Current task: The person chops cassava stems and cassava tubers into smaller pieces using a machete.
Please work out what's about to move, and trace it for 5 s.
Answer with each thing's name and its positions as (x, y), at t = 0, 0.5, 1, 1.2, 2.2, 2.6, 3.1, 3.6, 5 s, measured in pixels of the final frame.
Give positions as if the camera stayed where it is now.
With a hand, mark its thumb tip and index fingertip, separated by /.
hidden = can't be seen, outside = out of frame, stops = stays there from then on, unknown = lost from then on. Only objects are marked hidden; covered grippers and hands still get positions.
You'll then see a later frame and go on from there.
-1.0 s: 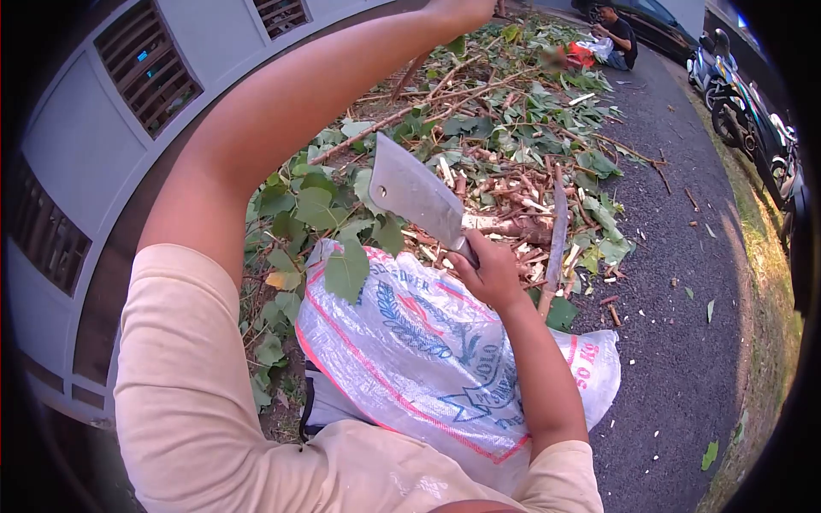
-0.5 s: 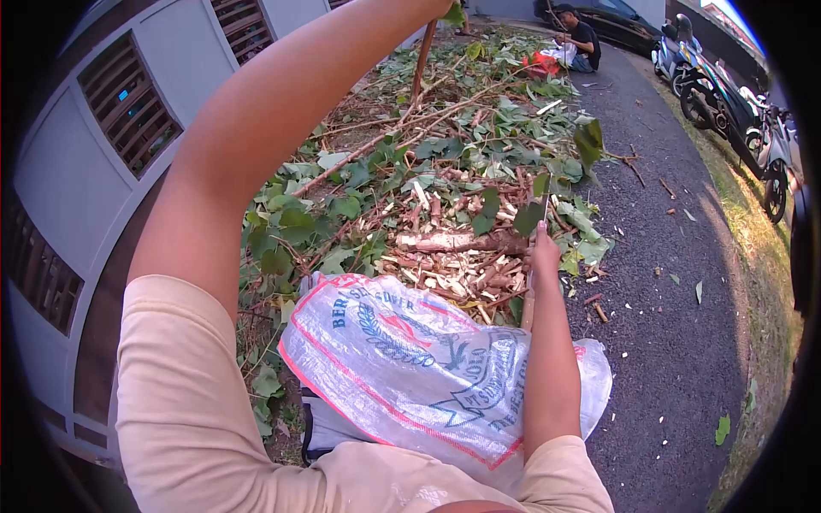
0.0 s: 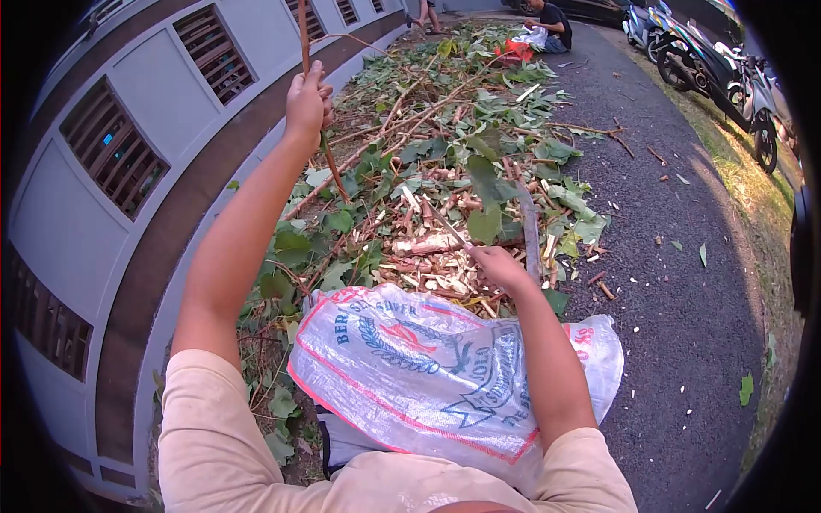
steel cleaver: (449, 228) (476, 275) (486, 249) (470, 255) (470, 197) (506, 204) (468, 243) (431, 225) (463, 242)
thin brown cassava stem: (307, 62) (308, 161) (345, 174) (339, 179) (335, 185) (325, 177) (334, 171) (327, 176) (332, 179)
left hand: (316, 66)/(326, 77) (306, 169)/(308, 170) (345, 198)/(341, 187) (336, 202)/(334, 193) (331, 202)/(328, 198) (326, 202)/(328, 196) (333, 201)/(340, 196) stops
right hand: (469, 246)/(476, 268) (478, 279)/(491, 283) (494, 260)/(507, 270) (487, 269)/(496, 283) (475, 234)/(479, 244) (510, 236)/(503, 249) (473, 262)/(468, 274) (444, 257)/(452, 266) (476, 262)/(485, 270)

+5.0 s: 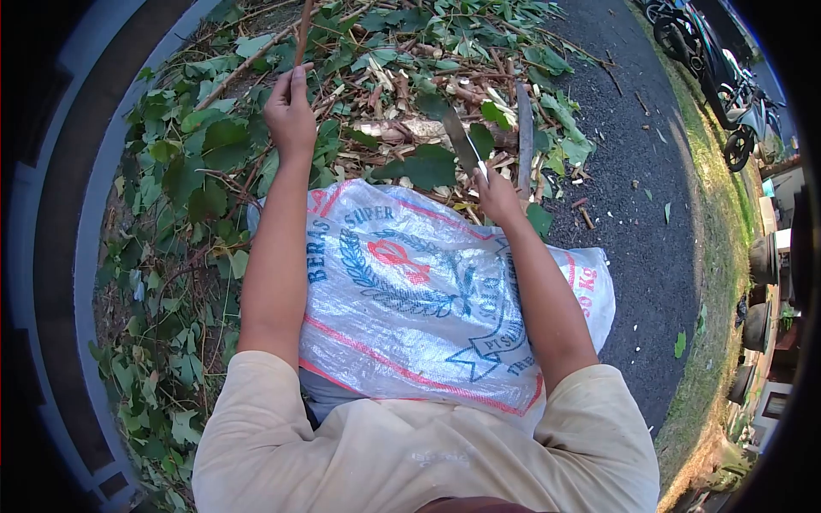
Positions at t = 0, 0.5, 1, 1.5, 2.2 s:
steel cleaver: (460, 139) (409, 163) (454, 133) (461, 109) (431, 133)
thin brown cassava stem: (303, 35) (300, 40) (292, 41) (261, 44) (252, 38)
left hand: (297, 69)/(309, 64) (295, 70)/(306, 64) (290, 69)/(301, 63) (263, 74)/(276, 63) (256, 71)/(267, 64)
right hand: (478, 167)/(482, 176) (453, 183)/(463, 185) (486, 162)/(490, 160) (482, 141)/(486, 140) (467, 154)/(475, 149)

